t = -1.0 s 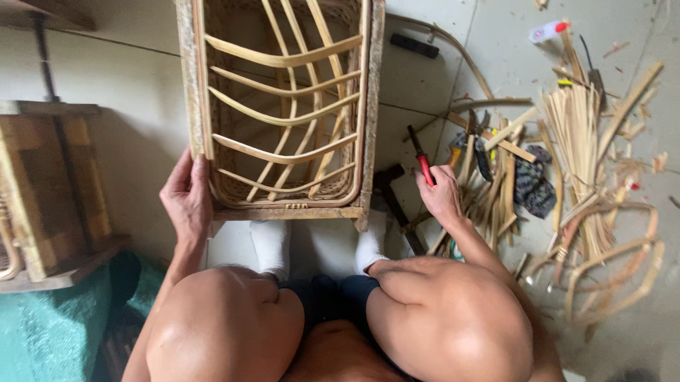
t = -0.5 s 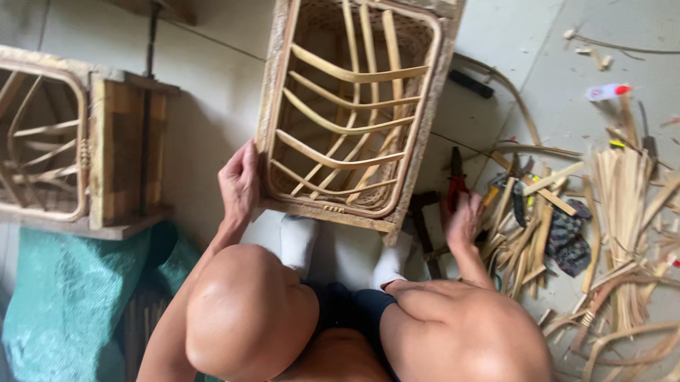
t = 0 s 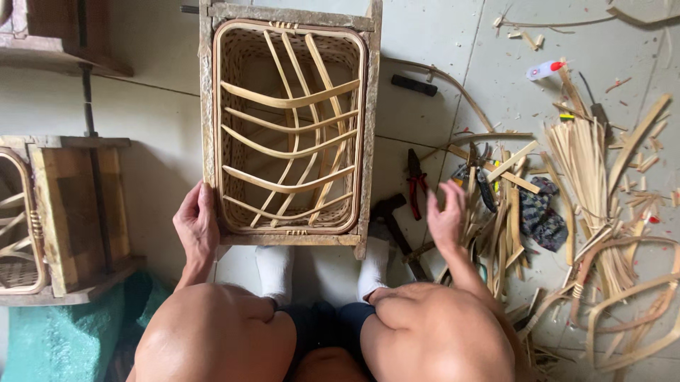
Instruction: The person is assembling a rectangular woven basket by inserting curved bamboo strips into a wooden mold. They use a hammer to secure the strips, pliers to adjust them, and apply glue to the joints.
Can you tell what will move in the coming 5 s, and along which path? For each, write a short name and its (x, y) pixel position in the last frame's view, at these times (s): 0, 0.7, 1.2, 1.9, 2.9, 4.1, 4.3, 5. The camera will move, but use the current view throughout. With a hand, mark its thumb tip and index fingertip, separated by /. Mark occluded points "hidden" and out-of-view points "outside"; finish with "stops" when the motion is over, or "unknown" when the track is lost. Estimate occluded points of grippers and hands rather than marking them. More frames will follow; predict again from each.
wooden mold with woven basket: (289, 127) (302, 124) (309, 127) (298, 145) (296, 142) (290, 140) (289, 138) (299, 134)
glue bottle with red cap: (545, 70) (545, 70) (545, 70) (449, 62) (281, 42) (302, 46) (312, 44) (355, 44)
left hand: (205, 188)/(207, 178) (306, 49)/(301, 19) (295, 40)/(297, 22) (229, 53)/outside (240, 58)/(202, 13) (238, 55)/(214, 22) (235, 54)/(218, 26) (242, 50)/(226, 40)
right hand: (431, 193)/(441, 184) (461, 184)/(467, 179) (536, 103)/(558, 104) (436, 79)/(445, 66) (295, 60)/(291, 33) (313, 60)/(312, 38) (322, 56)/(325, 36) (358, 61)/(364, 35)

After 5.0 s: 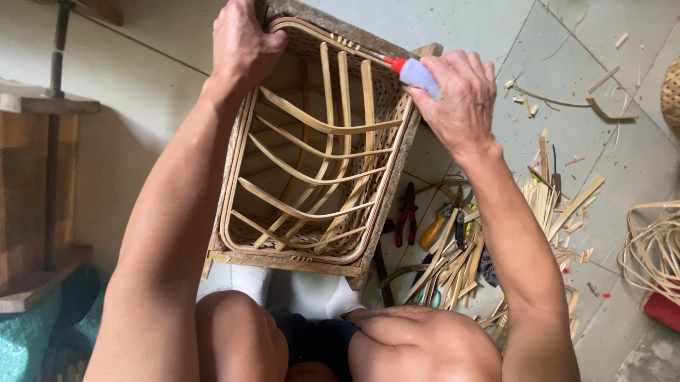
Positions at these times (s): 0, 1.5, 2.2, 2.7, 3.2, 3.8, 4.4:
wooden mold with woven basket: (314, 141) (320, 142) (320, 142) hidden hidden (327, 156) (339, 151)
glue bottle with red cap: (415, 75) (441, 126) (416, 146) (404, 170) (397, 194) (389, 228) (396, 244)
left hand: (275, 31)/(258, 13) (271, 32)/(265, 29) (272, 19)/(270, 25) unknown
right hand: (406, 89)/(422, 68) (432, 141)/(435, 136) (423, 145)/(412, 151) (411, 171)/(400, 177) (402, 197)/(393, 201) (393, 231)/(386, 236) (399, 244)/(392, 247)

